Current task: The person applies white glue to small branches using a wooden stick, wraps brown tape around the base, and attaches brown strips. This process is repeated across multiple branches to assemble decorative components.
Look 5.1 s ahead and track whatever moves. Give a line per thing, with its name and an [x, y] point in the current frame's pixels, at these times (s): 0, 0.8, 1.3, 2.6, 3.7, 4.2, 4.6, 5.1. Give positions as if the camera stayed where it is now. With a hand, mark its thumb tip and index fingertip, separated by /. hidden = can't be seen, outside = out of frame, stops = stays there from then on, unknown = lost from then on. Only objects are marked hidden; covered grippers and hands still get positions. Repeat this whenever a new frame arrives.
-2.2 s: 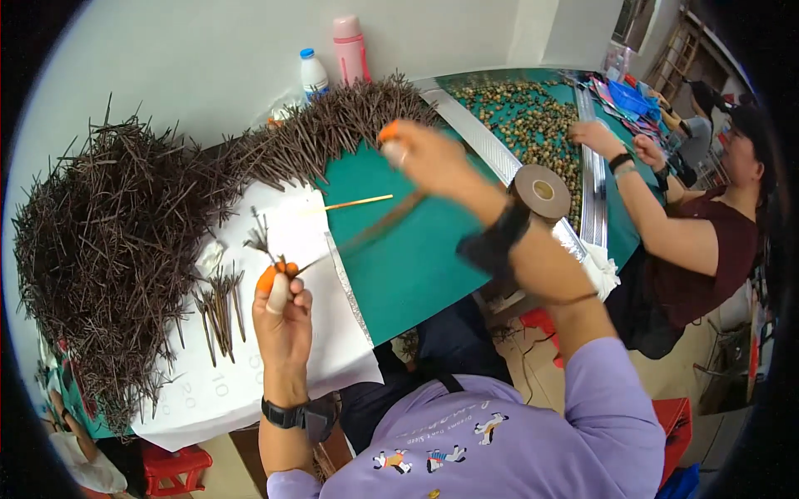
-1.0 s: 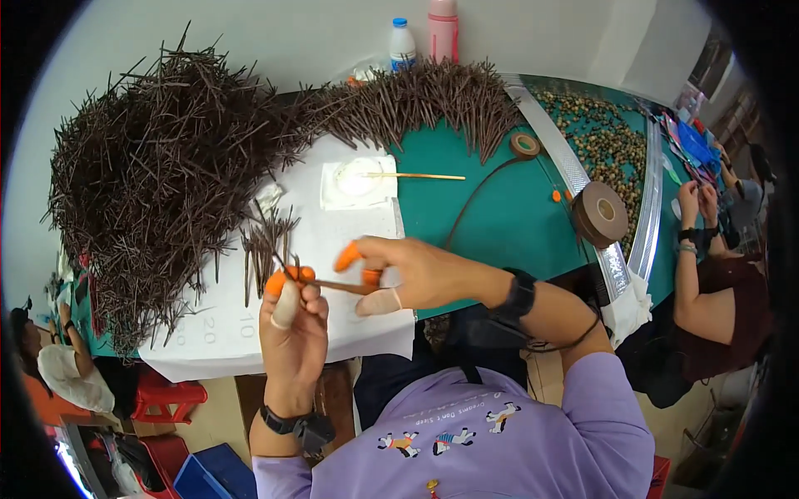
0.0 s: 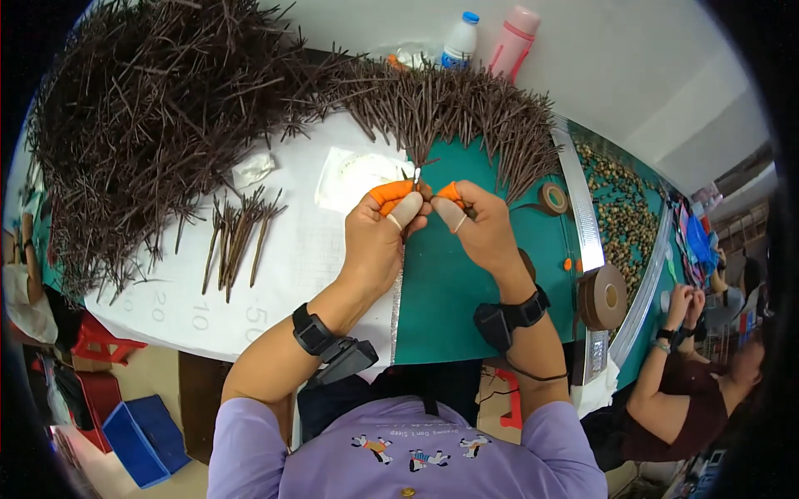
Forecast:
small brown branch bundle: [416, 183] [411, 192] [427, 193] [442, 211] [433, 200] [441, 204] [444, 217] [440, 209]
brown tape strip: [428, 192] [437, 194] [433, 197] hidden [442, 206] stops
left hand: [414, 196]/[413, 187] [398, 191]/[397, 182] [423, 207]/[418, 200] [427, 210]/[430, 228] [427, 208]/[427, 211] [425, 206]/[434, 223] [426, 214]/[435, 242] [438, 230]/[428, 215]
right hand: [440, 204]/[440, 204] [453, 202]/[449, 197] [443, 204]/[441, 199] [447, 216]/[444, 201] [454, 211]/[448, 202] [452, 210]/[451, 201] [449, 218]/[444, 208] [450, 206]/[447, 197]

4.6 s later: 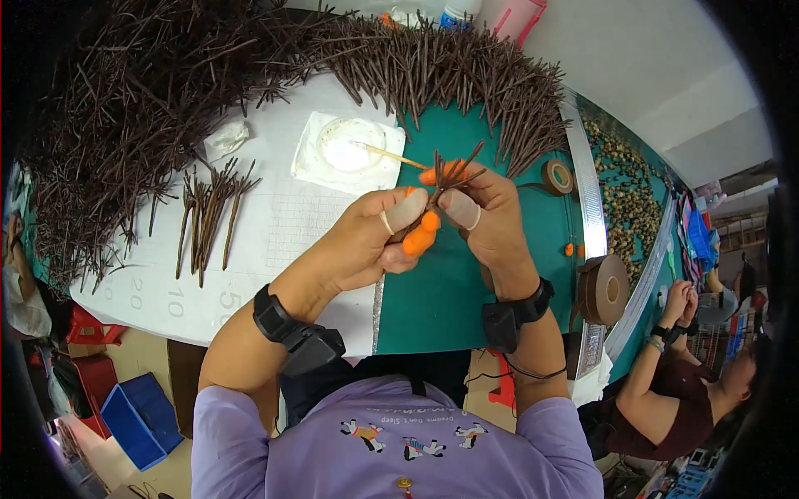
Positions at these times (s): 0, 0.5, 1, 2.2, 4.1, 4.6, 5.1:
small brown branch bundle: [436, 193] [431, 183] [424, 173] [438, 179] [434, 173] [440, 174] [419, 156]
brown tape strip: [436, 181] [433, 180] [430, 179] hidden [443, 262] [442, 260] [430, 171]
left hand: [414, 189]/[424, 222] [428, 207]/[418, 189] [412, 183]/[411, 191] [429, 195]/[430, 179] [416, 187]/[402, 157] [426, 195]/[420, 175] [411, 178]/[405, 164]
right hand: [442, 194]/[436, 182] [443, 180]/[440, 169] [441, 189]/[438, 182] [447, 183]/[441, 170] [445, 187]/[441, 177] [443, 184]/[441, 174] [451, 176]/[448, 175]

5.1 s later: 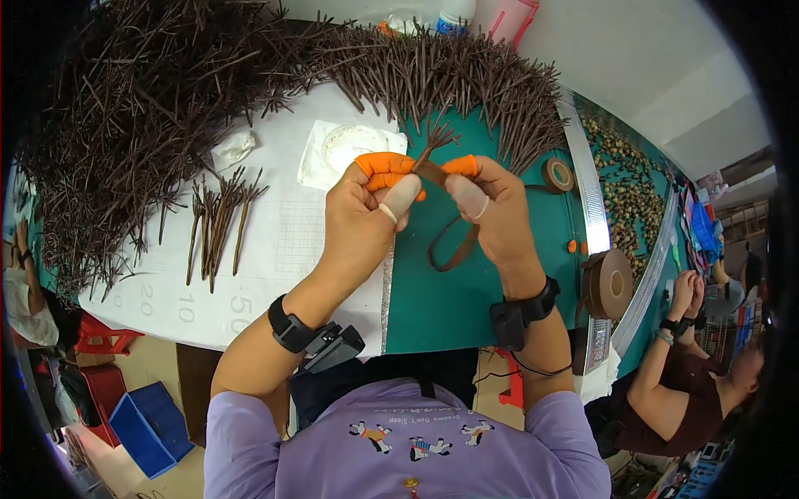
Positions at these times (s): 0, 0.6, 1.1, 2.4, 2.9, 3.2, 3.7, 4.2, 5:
small brown branch bundle: [422, 160] [423, 163] [441, 190] [431, 176] [417, 166] [416, 164] [415, 164] [409, 161] [416, 162]
brown tape strip: [433, 173] [430, 174] [447, 258] [447, 193] [428, 175] [426, 174] [424, 178] [419, 177] [429, 173]
left hand: [415, 181]/[409, 167] [410, 177]/[403, 159] [420, 193]/[436, 169] [424, 192]/[422, 182] [411, 184]/[406, 165] [408, 183]/[403, 167] [402, 182]/[396, 169] [398, 178]/[389, 164] [406, 177]/[408, 173]
right hand: [453, 178]/[450, 177] [445, 181]/[441, 178] [440, 198]/[436, 179] [456, 168]/[445, 151] [444, 184]/[437, 192] [441, 186]/[434, 191] [439, 192]/[434, 196] [436, 191]/[430, 198] [449, 182]/[439, 187]

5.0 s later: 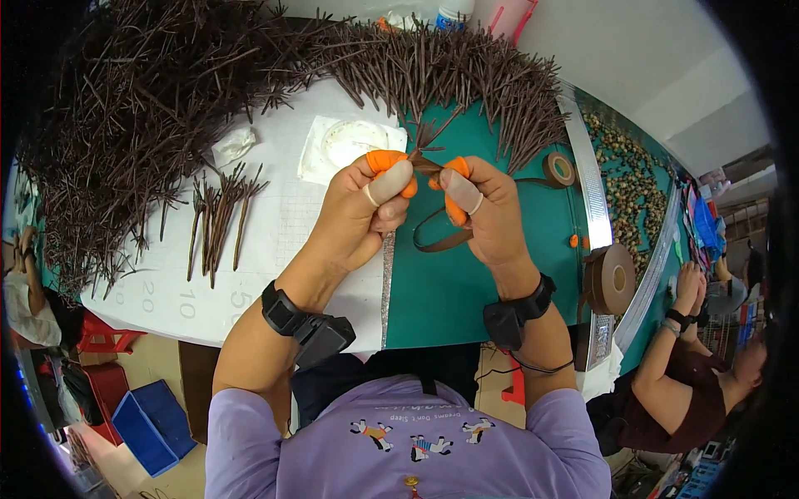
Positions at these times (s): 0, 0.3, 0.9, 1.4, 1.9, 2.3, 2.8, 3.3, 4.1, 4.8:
small brown branch bundle: [415, 155] [414, 155] [422, 160] [426, 167] [430, 174] [436, 170] [433, 166] [436, 168] [434, 171] [412, 184]
brown tape strip: [428, 166] [442, 173] [428, 174] [430, 239] [435, 251] [434, 249] [438, 255] [439, 254] [442, 246] [438, 243]
left hand: [405, 170]/[407, 166] [410, 170]/[404, 164] [407, 170]/[411, 169] [413, 173]/[422, 179] [414, 172]/[425, 195] [423, 181]/[420, 173] [417, 177]/[420, 170] [419, 177]/[420, 171] [418, 174]/[430, 196] [416, 177]/[410, 172]
right hand: [449, 175]/[438, 180] [444, 174]/[447, 155] [438, 178]/[434, 174] [440, 175]/[439, 164] [437, 183]/[434, 171] [447, 171]/[445, 168] [448, 174]/[443, 168] [445, 172]/[444, 165] [442, 180]/[435, 166] [425, 194]/[419, 179]

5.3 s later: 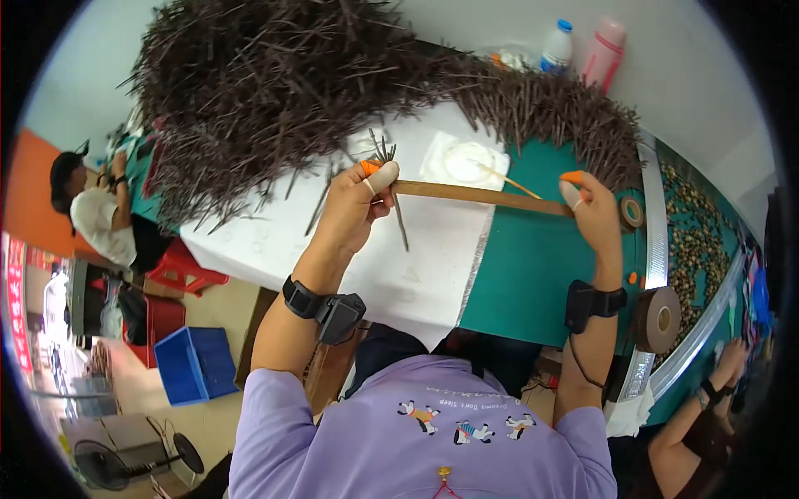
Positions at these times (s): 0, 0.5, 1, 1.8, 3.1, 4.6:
small brown branch bundle: [393, 193] [458, 204] [486, 195] [495, 193] [499, 214] [493, 208]
brown tape strip: [481, 196] [490, 223] [495, 202] [518, 216] [522, 255] [522, 254]
left hand: [396, 166]/[392, 180] [465, 186]/[450, 193] [493, 183]/[482, 189] [502, 180]/[493, 192] [507, 200]/[496, 203] [496, 200]/[495, 207]
right hand: [566, 185]/[565, 180] [499, 201]/[490, 196] [507, 199]/[508, 208] [503, 201]/[505, 204] [504, 220]/[509, 223] [503, 216]/[500, 220]

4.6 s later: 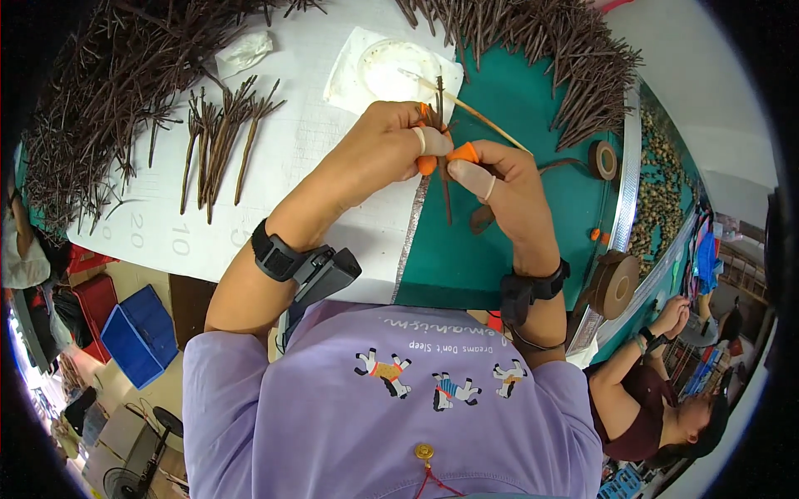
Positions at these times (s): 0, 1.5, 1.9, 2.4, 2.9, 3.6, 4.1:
small brown branch bundle: [442, 150] [434, 153] [442, 135] [436, 149] [442, 132] [446, 126] [435, 140]
brown tape strip: [481, 220] hidden hidden hidden [447, 152] [446, 159] [445, 164]
left hand: [448, 140]/[444, 147] [455, 148]/[446, 149] [456, 131]/[433, 139] [444, 140]/[443, 151] [454, 127]/[425, 140] [457, 130]/[441, 137] [450, 136]/[437, 151]

